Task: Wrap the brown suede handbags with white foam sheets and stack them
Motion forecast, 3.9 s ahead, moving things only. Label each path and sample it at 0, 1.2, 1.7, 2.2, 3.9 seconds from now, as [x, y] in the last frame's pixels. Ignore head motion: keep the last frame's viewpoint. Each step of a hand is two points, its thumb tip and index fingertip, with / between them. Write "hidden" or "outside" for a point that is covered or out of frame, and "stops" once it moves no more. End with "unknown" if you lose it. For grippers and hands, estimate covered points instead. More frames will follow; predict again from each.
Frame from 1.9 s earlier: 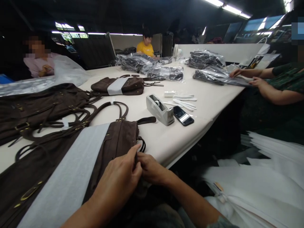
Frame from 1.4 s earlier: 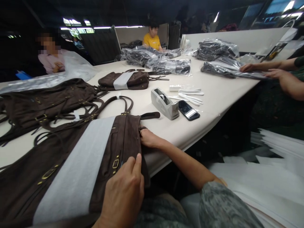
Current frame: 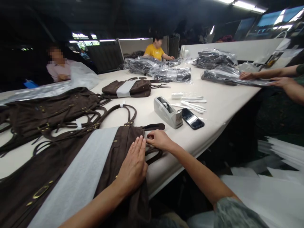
brown suede handbag with white foam band: [81, 174] [44, 190] [48, 195] [69, 194] [73, 194]
left hand: [141, 160]/[146, 140] outside/[4, 205] outside/[52, 222] outside/[17, 222] unknown
right hand: [149, 139]/[148, 138] [97, 128]/[99, 129] [33, 170]/[43, 163] [59, 156]/[59, 155] [43, 169]/[40, 161]

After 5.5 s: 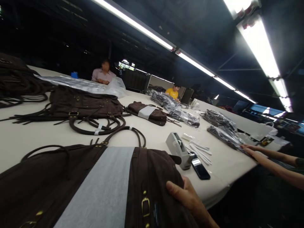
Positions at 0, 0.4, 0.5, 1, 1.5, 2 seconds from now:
brown suede handbag with white foam band: [102, 190] [115, 132] [133, 100] [147, 109] stops
brown suede handbag: [85, 103] [85, 103] [85, 103] [85, 103] [91, 106] [89, 106]
right hand: [168, 182]/[161, 176] [176, 112]/[174, 114] [178, 92]/[177, 93] [162, 110]/[163, 108] [102, 134]/[103, 127] [100, 123]/[100, 125]

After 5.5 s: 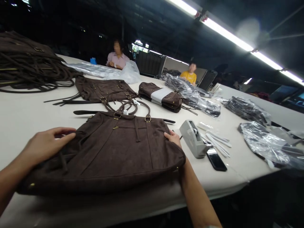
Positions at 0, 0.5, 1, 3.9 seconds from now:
brown suede handbag: [114, 151] [118, 148] [109, 150] [113, 136]
right hand: [164, 132]/[164, 129] [174, 162]/[169, 155] [148, 172]/[147, 169] [148, 143]/[153, 142]

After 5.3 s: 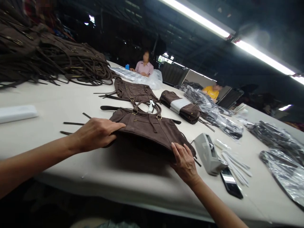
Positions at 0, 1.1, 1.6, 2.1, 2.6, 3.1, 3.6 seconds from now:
brown suede handbag: [145, 133] [140, 140] [141, 148] [137, 156] [137, 148] [133, 146] [127, 149]
left hand: [115, 132]/[125, 126] [106, 158]/[123, 153] [80, 164]/[86, 168] [78, 170]/[88, 169] [79, 169]/[86, 163] [77, 168]/[82, 162] [72, 132]/[78, 126]
right hand: [172, 157]/[171, 143] [183, 168]/[175, 157] unknown

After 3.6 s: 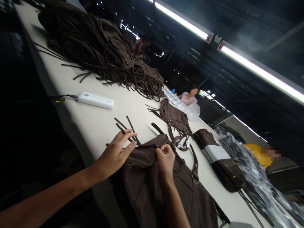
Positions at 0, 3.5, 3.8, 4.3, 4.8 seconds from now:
brown suede handbag: [166, 190] [165, 186] [164, 183] [160, 179] [160, 184]
left hand: [137, 143]/[138, 136] [157, 153]/[155, 137] [133, 165]/[131, 164] [126, 167]/[126, 167] [120, 172]/[129, 173]
right hand: [158, 150]/[162, 152] [156, 144]/[153, 141] [162, 147]/[161, 145] [159, 144]/[163, 145] [157, 147]/[157, 140]

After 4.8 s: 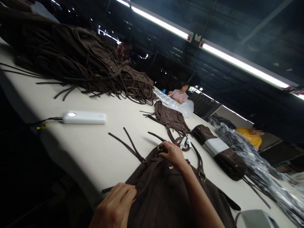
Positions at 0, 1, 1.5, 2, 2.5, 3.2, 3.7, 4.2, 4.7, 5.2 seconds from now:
brown suede handbag: [173, 196] [174, 197] [175, 198] [172, 196] [171, 204] [172, 197] [192, 213] [187, 200] [187, 191] [180, 194]
left hand: [128, 196]/[139, 195] [136, 182]/[130, 191] [136, 190]/[129, 204] unknown
right hand: [161, 154]/[160, 147] [164, 146]/[160, 144] [160, 151]/[155, 152] [149, 145]/[149, 148] [144, 145]/[142, 138] [153, 138]/[152, 134] [210, 167]/[205, 164] [235, 220]/[231, 220] [229, 218]/[222, 213] [223, 203]/[220, 200]

